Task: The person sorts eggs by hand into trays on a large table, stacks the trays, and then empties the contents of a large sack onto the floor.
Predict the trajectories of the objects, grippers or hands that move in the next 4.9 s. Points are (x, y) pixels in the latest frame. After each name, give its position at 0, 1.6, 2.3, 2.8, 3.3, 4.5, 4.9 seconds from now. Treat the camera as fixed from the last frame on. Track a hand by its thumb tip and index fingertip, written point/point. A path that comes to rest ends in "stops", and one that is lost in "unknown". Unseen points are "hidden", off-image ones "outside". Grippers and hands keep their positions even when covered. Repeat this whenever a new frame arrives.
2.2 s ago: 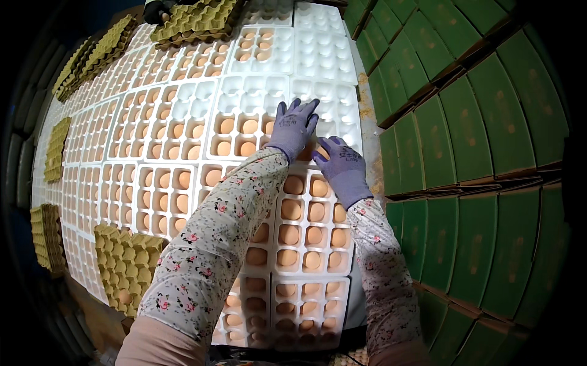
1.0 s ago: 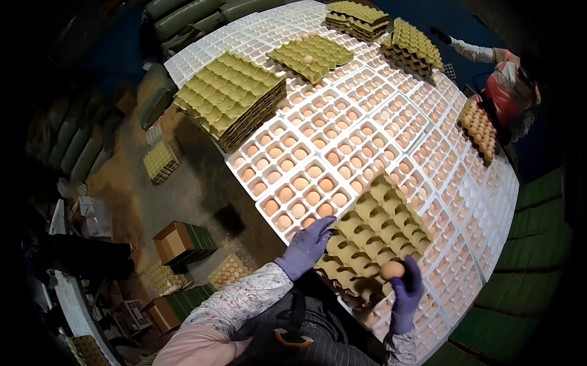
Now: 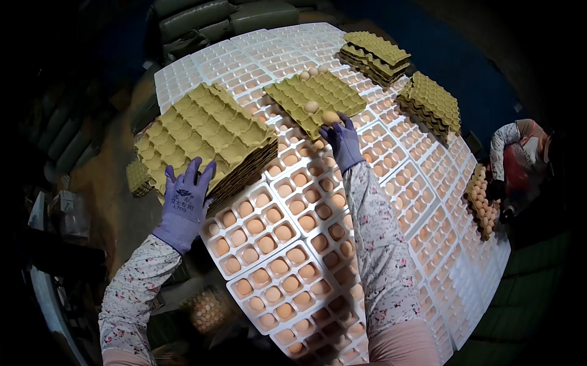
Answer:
green pulp tray with eggs: (207, 311) (207, 311) (207, 307) (203, 302) (177, 321) (324, 336) (324, 336)
pale pink egg: hidden hidden (214, 290) (214, 290) (214, 290) (398, 338) hidden
pinkish brown egg: hidden hidden (198, 302) (198, 302) (198, 302) (354, 312) hidden
brown egg: hidden hidden (208, 294) (208, 294) (208, 294) (208, 294) (371, 331)
brown egg: hidden hidden (195, 310) (195, 310) (195, 310) (195, 310) (326, 309)
left hand: (206, 201)/(210, 163) (191, 318)/(191, 318) (187, 312)/(196, 313) (178, 305)/(190, 306) (127, 302)/(132, 290) (354, 311)/(363, 302) (319, 317)/(333, 298)
right hand: (334, 120)/(336, 112) (217, 322)/(217, 316) (214, 303)/(217, 296) (215, 303)/(223, 294) (219, 349)/(232, 326) (407, 339)/(409, 331) (374, 335)/(380, 327)

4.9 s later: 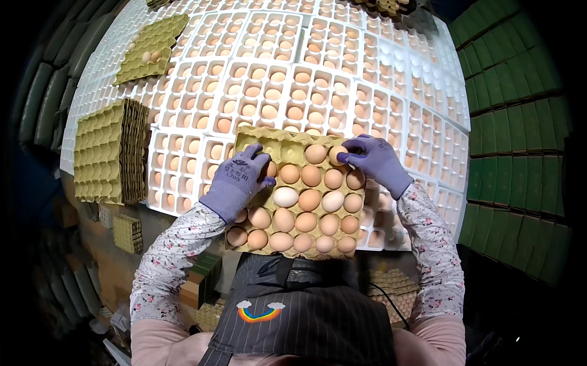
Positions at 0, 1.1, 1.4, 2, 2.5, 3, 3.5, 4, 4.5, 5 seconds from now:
green pulp tray with eggs: (297, 194) (297, 194) (297, 194) (297, 194) (297, 194) (315, 192) (303, 187) stops
left hand: (269, 181)/(264, 155) (387, 92)/(375, 85) (415, 79)/(408, 67) (429, 62)/(424, 54) (430, 80)/(420, 77) (288, 150)/(280, 134) (300, 164)/(305, 151) (280, 198)/(279, 175) (297, 206)/(304, 184) (461, 131)/(463, 115)
right hand: (343, 156)/(345, 146) (425, 136)/(422, 132) (438, 102)/(442, 96) (440, 65)/(440, 58) (438, 85)/(441, 79) (405, 159)/(403, 144) (352, 171)/(350, 158) (352, 205)/(352, 183) (421, 184)/(392, 191) (469, 140)/(474, 134)

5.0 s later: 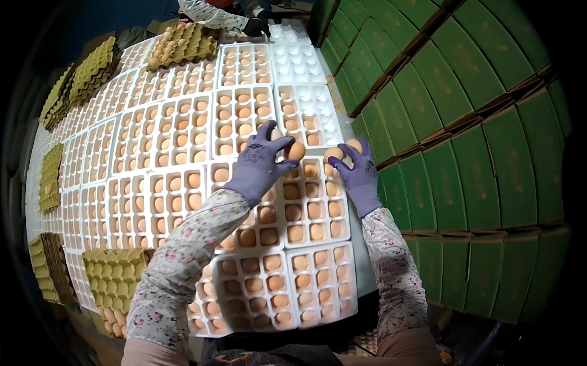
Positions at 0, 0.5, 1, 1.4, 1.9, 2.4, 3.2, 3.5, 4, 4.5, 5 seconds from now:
cream egg: (137, 304) (137, 304) (137, 304) (137, 304) (137, 304) (137, 304) (140, 297) (147, 297) (176, 307) hidden hidden
left hand: (294, 166)/(290, 141) (316, 120)/(326, 110) (307, 101)/(305, 92) (296, 89)/(293, 74) (219, 274)/(220, 250) (118, 322)/(110, 309) (121, 315)/(112, 298) (116, 314)/(114, 301) (98, 297)/(120, 289) (265, 139)/(250, 125) (284, 77)/(282, 65)
right hand: (331, 163)/(341, 148) (333, 133)/(340, 120) (320, 105)/(322, 93) (317, 102)/(318, 93) (317, 131)/(316, 124) (161, 311)/(153, 299) (150, 302)/(147, 285) (164, 324)/(157, 309) (191, 295)/(192, 300) (321, 135)/(323, 132) (311, 77)/(316, 73)

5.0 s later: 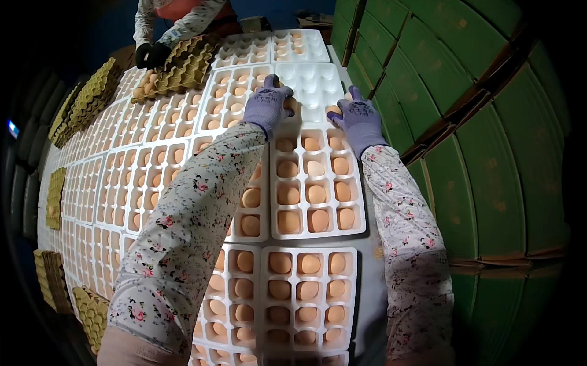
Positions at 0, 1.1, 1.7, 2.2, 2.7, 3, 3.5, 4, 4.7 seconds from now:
left hand: (292, 110)/(290, 93) (250, 265)/(261, 233) (134, 362)/(126, 344) outside/(119, 365) (81, 346)/(87, 343) (123, 364)/(114, 352) (89, 348)/(98, 339) (204, 175)/(207, 160) (244, 162)/(237, 144)
right hand: (331, 111)/(339, 104) (332, 84)/(336, 77) (199, 314)/(190, 291) outside (123, 358)/(121, 345) (115, 365)/(111, 353) outside/(138, 356) (302, 138)/(317, 134) (309, 60)/(312, 55)

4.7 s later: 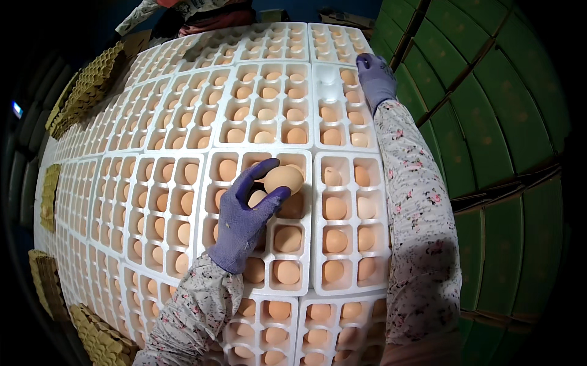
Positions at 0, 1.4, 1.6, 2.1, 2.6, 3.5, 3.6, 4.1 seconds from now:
green pulp tray with eggs: (99, 340) (99, 340) (99, 340) (122, 353) (138, 338) outside outside outside
left hand: (284, 193)/(272, 165) (250, 330)/(235, 288) (255, 322)/(241, 283) (80, 342)/(75, 328) (96, 327)/(108, 323) (106, 327)/(108, 312) outside outside
right hand: (355, 65)/(356, 60) (363, 74)/(372, 66) (331, 93)/(338, 73) outside outside/(162, 359) unknown

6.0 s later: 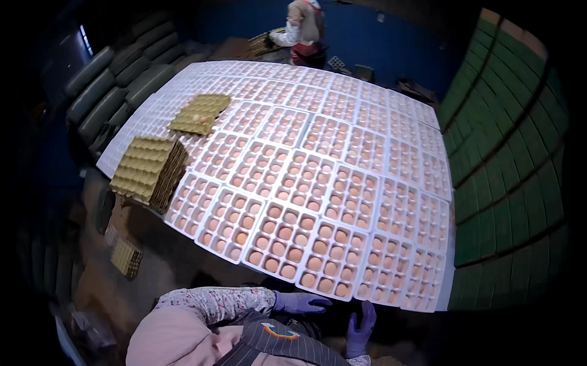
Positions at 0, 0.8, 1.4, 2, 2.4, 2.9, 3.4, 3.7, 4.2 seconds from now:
stack of empty pulp trays: (149, 172) (148, 169) (116, 166) (73, 225) (85, 232) (97, 237) (79, 212) stops
left hand: (322, 312)/(327, 303) (164, 246)/(161, 240) (103, 201)/(109, 199) (105, 274)/(109, 272) (117, 275)/(121, 273) (135, 284)/(140, 284) (124, 291)/(127, 297) (111, 266)/(114, 269) (97, 235)/(97, 235)
right hand: (351, 316)/(363, 303) (174, 182)/(174, 181) (154, 175)/(159, 173) (103, 227)/(107, 225) (120, 240)/(123, 236) (136, 245)/(139, 241) (129, 243)/(134, 237) (131, 221)/(137, 218) (119, 207)/(126, 205)

